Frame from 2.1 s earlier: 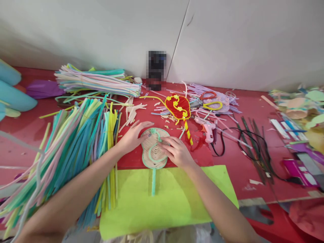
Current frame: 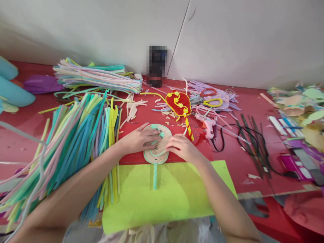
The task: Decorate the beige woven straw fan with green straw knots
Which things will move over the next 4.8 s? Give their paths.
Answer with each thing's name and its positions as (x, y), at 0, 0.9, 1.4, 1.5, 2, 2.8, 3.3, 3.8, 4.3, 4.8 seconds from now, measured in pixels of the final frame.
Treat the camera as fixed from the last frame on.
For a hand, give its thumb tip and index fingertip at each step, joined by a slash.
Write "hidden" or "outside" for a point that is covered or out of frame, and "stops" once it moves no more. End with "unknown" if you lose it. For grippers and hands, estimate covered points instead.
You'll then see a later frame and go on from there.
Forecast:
light green straw strand with knot: (156, 155) (166, 162) (171, 154) (168, 150) (163, 141) (161, 143) (161, 143) (162, 141) (167, 141) (167, 141)
right hand: (167, 150)/(166, 150) (178, 155)/(179, 152) (172, 159)/(172, 152) (168, 154)/(170, 147) (164, 150)/(163, 142) (165, 149)/(162, 146) (165, 152)/(159, 146) (164, 154)/(162, 145) (163, 153)/(161, 140) (165, 153)/(164, 145)

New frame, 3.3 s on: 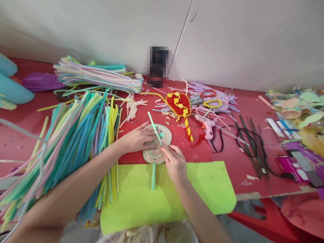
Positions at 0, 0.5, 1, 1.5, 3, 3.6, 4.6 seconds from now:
light green straw strand with knot: (160, 142) (162, 141) (167, 141) (167, 141) (167, 139) (168, 138) (169, 136)
left hand: (154, 147)/(160, 141) (154, 147)/(161, 140) (154, 146)/(162, 137) (154, 147)/(162, 138) (154, 147)/(162, 139) (153, 141)/(162, 130) (148, 144)/(146, 145)
right hand: (165, 152)/(159, 146) (163, 154)/(162, 145) (163, 153)/(161, 139) (165, 153)/(164, 145) (164, 156)/(156, 148) stops

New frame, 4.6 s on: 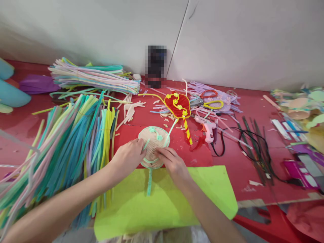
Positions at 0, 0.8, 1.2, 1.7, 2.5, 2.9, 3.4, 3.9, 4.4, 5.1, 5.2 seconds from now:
left hand: (144, 149)/(142, 149) (147, 148)/(147, 151) (149, 149)/(153, 147) stops

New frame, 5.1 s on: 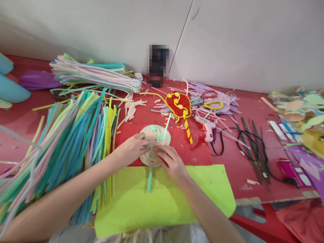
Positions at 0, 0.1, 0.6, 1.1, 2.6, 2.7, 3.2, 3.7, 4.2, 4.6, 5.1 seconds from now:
light green straw strand with knot: (164, 140) (163, 140) (165, 140) (165, 140) (167, 147) (170, 142) (173, 132) (171, 136) (170, 137) (167, 139) (170, 137)
right hand: (160, 159)/(154, 154) (160, 158)/(154, 154) (161, 158)/(156, 154) (159, 161)/(156, 157) (168, 159)/(162, 154) (172, 157)/(169, 151) (174, 133)/(170, 134) (178, 136)/(173, 135) (172, 141)/(167, 134) (168, 143)/(164, 138) (178, 139)/(176, 137)

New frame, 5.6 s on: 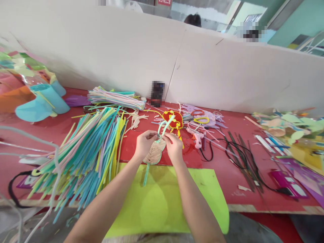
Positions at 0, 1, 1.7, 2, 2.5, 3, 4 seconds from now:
left hand: (158, 136)/(158, 134) (157, 137)/(158, 134) (162, 139)/(163, 136) (164, 142)/(163, 138) (164, 141)/(162, 139) (161, 137)/(159, 137) (155, 133)/(153, 133)

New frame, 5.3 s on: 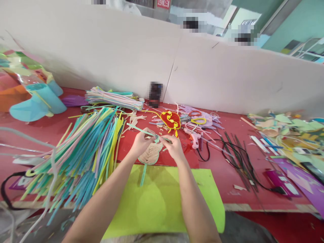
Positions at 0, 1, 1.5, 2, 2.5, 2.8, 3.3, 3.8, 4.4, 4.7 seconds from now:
light green straw strand with knot: (155, 136) (153, 135) (155, 134) (157, 137) (160, 134) (160, 133) (160, 133) (159, 133) (161, 134) (162, 135)
right hand: (161, 138)/(158, 139) (157, 139)/(155, 141) (160, 138)/(158, 140) (162, 141)/(160, 144) (163, 137)/(160, 138) (162, 136)/(159, 138) (162, 137)/(159, 141) (161, 137)/(157, 143) (162, 136)/(160, 140) (164, 136)/(163, 133)

